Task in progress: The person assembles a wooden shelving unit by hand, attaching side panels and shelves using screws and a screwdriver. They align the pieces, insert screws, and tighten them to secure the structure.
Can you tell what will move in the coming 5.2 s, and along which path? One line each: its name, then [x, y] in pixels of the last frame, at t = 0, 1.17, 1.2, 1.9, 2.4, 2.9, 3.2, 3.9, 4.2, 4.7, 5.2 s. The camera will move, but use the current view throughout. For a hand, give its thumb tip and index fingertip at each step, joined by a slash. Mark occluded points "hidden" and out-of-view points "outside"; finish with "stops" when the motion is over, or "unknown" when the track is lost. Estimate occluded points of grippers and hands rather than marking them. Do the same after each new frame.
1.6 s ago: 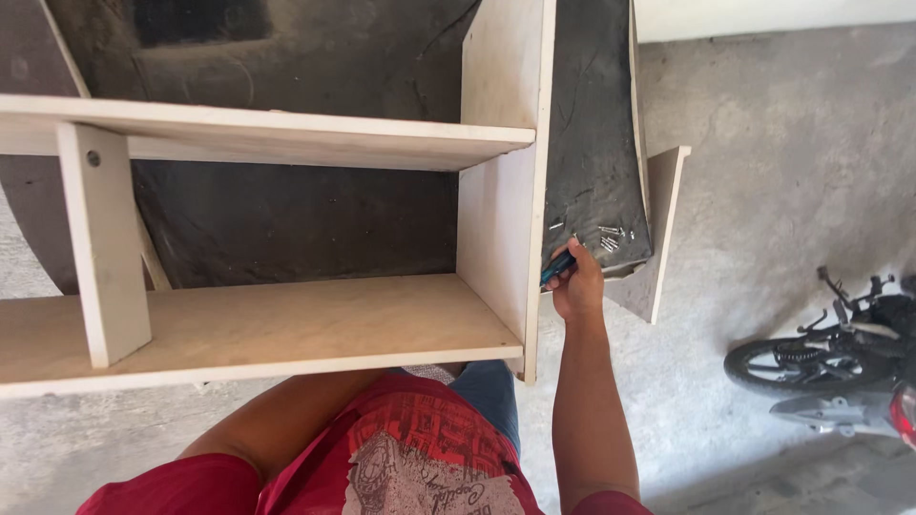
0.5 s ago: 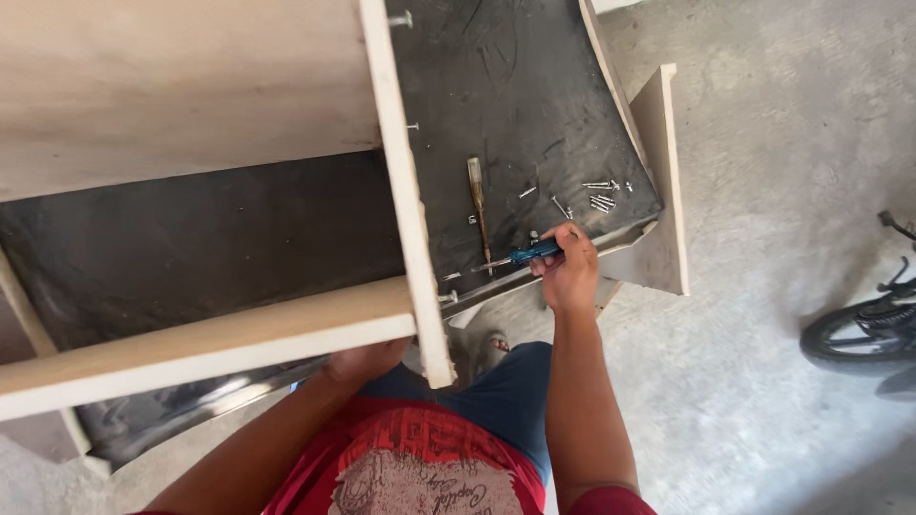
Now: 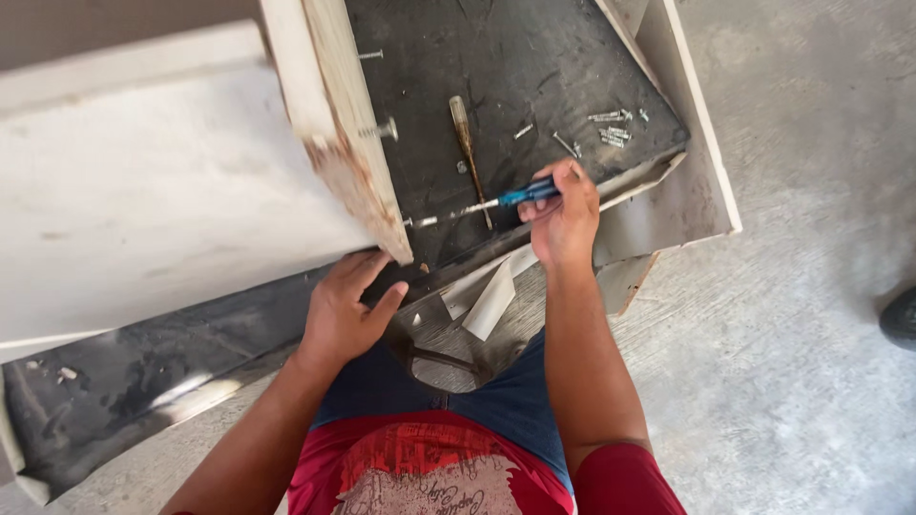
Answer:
blue-handled screwdriver: [507, 199] [489, 186] [488, 184] [491, 197] [489, 191] stops
white wooden shelving unit: [200, 157] [163, 121] stops
left hand: [400, 286]/[386, 256] [432, 197]/[452, 186] [430, 197]/[451, 185] [434, 206]/[449, 194] [428, 201]/[448, 190] [432, 203]/[450, 191] [433, 203]/[450, 191] [435, 205]/[450, 191] [437, 206]/[451, 192] [430, 207]/[443, 193] [440, 206]/[453, 194]
right hand: [565, 170]/[549, 183] [558, 156]/[544, 167] [562, 160]/[548, 165] [552, 145]/[543, 185] [565, 161]/[562, 189] [569, 164]/[563, 179] [569, 164]/[563, 181] [556, 164]/[543, 175] [547, 153]/[537, 186] [557, 160]/[550, 174] [570, 181]/[555, 167]

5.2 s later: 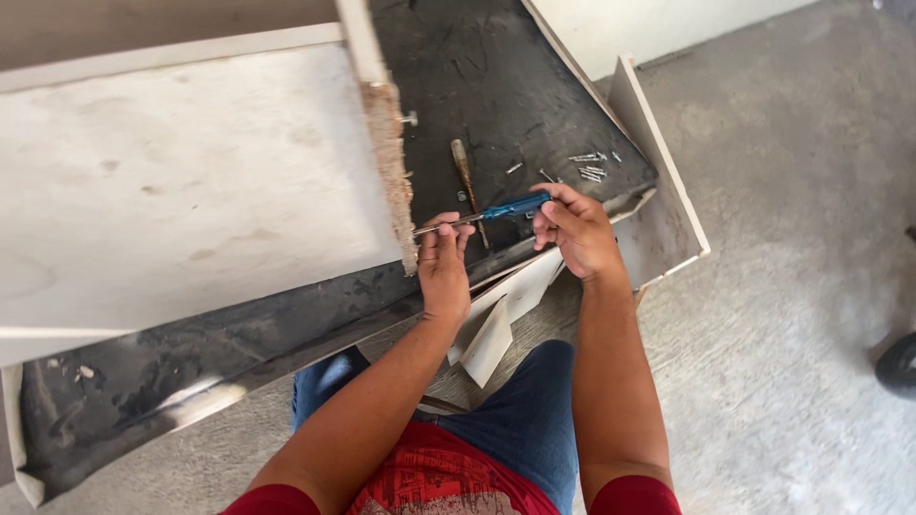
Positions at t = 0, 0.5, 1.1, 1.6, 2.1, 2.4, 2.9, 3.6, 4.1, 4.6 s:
blue-handled screwdriver: [490, 213] [493, 215] [493, 216] [493, 212] [544, 170] [550, 121] [554, 101] [555, 92] [560, 92] [563, 104]
silver screw: [409, 119] [409, 119] [409, 119] [409, 119] [409, 119] [409, 119] [421, 95] [420, 96] [425, 92] [433, 103]
left hand: [445, 228]/[456, 219] [449, 228]/[463, 218] [448, 229]/[463, 220] [450, 226]/[464, 214] [488, 178]/[512, 161] [477, 124]/[504, 102] [481, 105]/[510, 88] [476, 99]/[502, 81] [477, 97]/[501, 83] [505, 104]/[527, 88]
right hand: [552, 206]/[540, 196] [546, 196]/[536, 203] [544, 193]/[533, 203] [548, 188]/[534, 196] [615, 175]/[604, 158] [632, 127]/[630, 105] [634, 100]/[629, 81] [652, 68]/[637, 87] [659, 81]/[642, 100] [665, 80]/[627, 119]

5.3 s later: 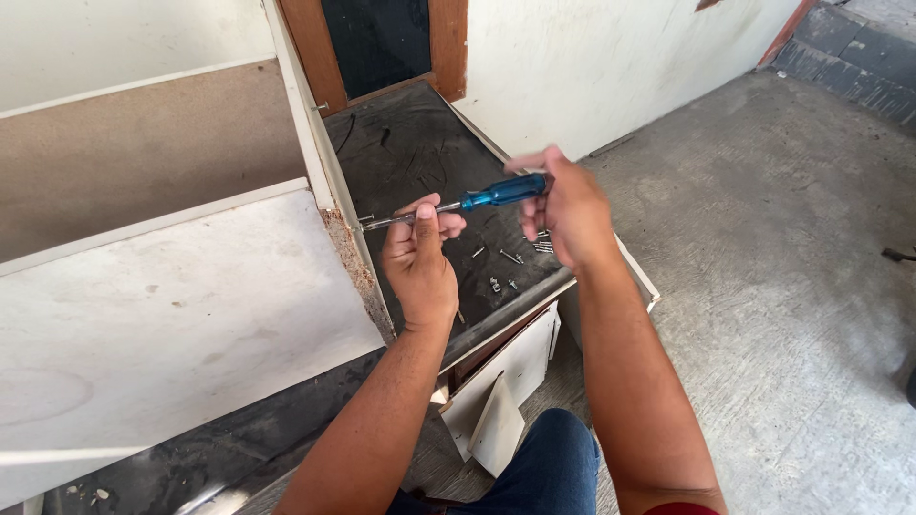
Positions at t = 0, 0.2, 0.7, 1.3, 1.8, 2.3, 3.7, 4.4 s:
left hand: [424, 209]/[439, 200] [422, 201]/[436, 204] [418, 200]/[432, 210] [411, 221]/[413, 195] [412, 221]/[411, 193] [406, 222]/[408, 199] [403, 218]/[419, 204] [403, 218]/[420, 207]
right hand: [550, 143]/[523, 180] [535, 155]/[522, 195] [527, 159]/[520, 195] [523, 148]/[524, 205] [519, 155]/[521, 203] [516, 152]/[513, 203] [514, 176]/[502, 184] [527, 166]/[514, 177]

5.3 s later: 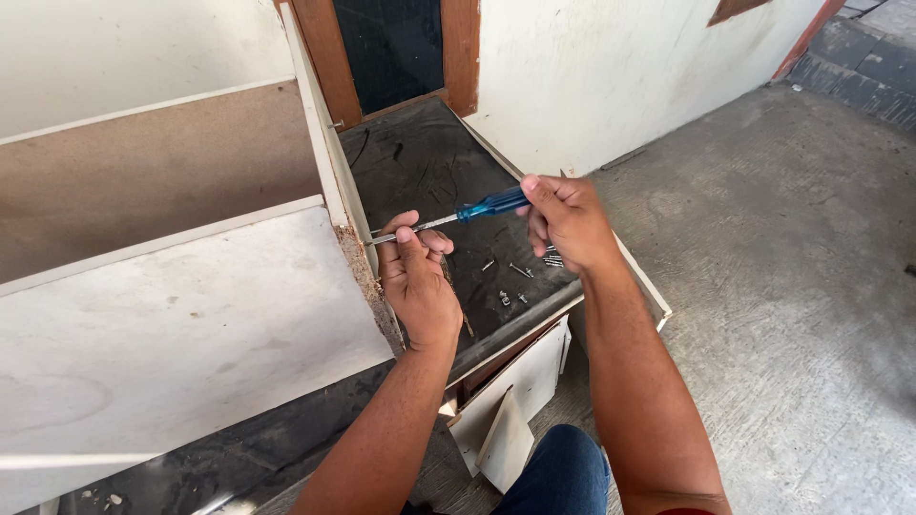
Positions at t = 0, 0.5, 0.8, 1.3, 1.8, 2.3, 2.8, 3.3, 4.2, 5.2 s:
blue-handled screwdriver: [464, 215] [462, 214] [522, 180] [487, 168] [452, 104] [452, 120] [432, 111] [438, 120] [443, 141] [488, 211]
white wooden shelving unit: [186, 257] [186, 257] [186, 257] [130, 278] [36, 267] [52, 267] [38, 271] [70, 278] [120, 275] [100, 273]
left hand: [403, 232]/[417, 218] [421, 241]/[427, 218] [499, 292]/[475, 236] [314, 165]/[300, 133] [261, 165]/[249, 167] [259, 159]/[248, 163] [265, 158]/[246, 169] [238, 131]/[245, 138] [291, 67]/[289, 127] [281, 100]/[294, 105]
right hand: [522, 174]/[519, 205] [524, 179]/[513, 208] [567, 167]/[550, 177] [537, 145]/[518, 156] [501, 92]/[488, 100] [496, 114]/[484, 108] [478, 110]/[466, 108] [477, 107]/[471, 109] [486, 124]/[473, 117] [527, 200]/[518, 199]

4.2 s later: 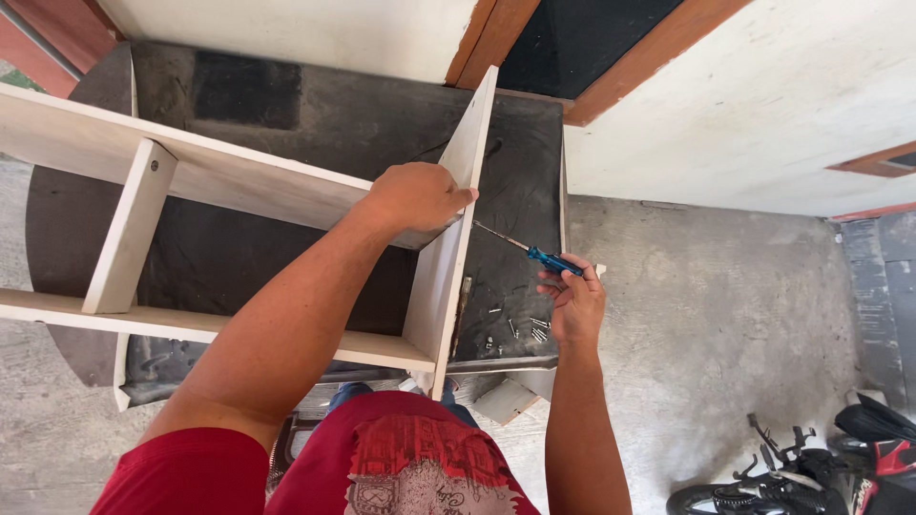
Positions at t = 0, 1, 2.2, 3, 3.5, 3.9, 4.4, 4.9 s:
blue-handled screwdriver: [532, 253] [529, 280] [521, 303] [538, 252] [534, 252] [536, 254] [542, 252] [542, 249]
white wooden shelving unit: [265, 200] [261, 198] [302, 204] [316, 218] [314, 211] [306, 217] stops
silver screw: [474, 217] [474, 217] [474, 217] [474, 217] [478, 228] [478, 229] [485, 235] [485, 235]
left hand: [470, 195]/[441, 214] [448, 217]/[454, 204] [464, 194]/[459, 158] [490, 204]/[460, 195] [489, 205]/[460, 194] [490, 209]/[465, 197] [476, 207]/[468, 203] [472, 222]/[473, 202]
right hand: [567, 271]/[564, 256] [556, 298]/[553, 288] [544, 325]/[541, 312] [571, 267]/[567, 254] [569, 262]/[559, 254] [571, 264]/[561, 257] [576, 250]/[565, 253] [576, 247]/[566, 245]

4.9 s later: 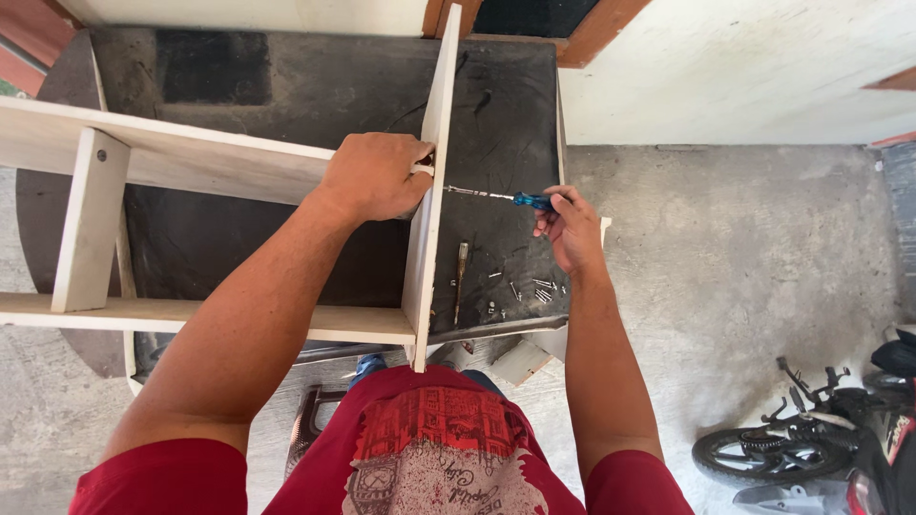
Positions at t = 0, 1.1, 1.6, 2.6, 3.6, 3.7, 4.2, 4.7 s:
blue-handled screwdriver: [520, 199] [514, 209] [522, 198] [515, 200] [558, 204] stops
white wooden shelving unit: [243, 186] [247, 189] [248, 189] [225, 178] [261, 183] stops
left hand: [422, 173]/[426, 150] [416, 179]/[419, 159] [418, 183]/[416, 166] [418, 169]/[424, 119] [551, 220]/[545, 176] [546, 225]/[537, 186] [543, 219]/[536, 200] [543, 210]/[542, 194]
right hand: [556, 194]/[547, 192] [560, 201]/[543, 209] [564, 193]/[551, 196] [564, 188]/[542, 200] [573, 205]/[562, 197] [569, 204]/[559, 198] [569, 203]/[558, 198] [572, 204]/[557, 208]

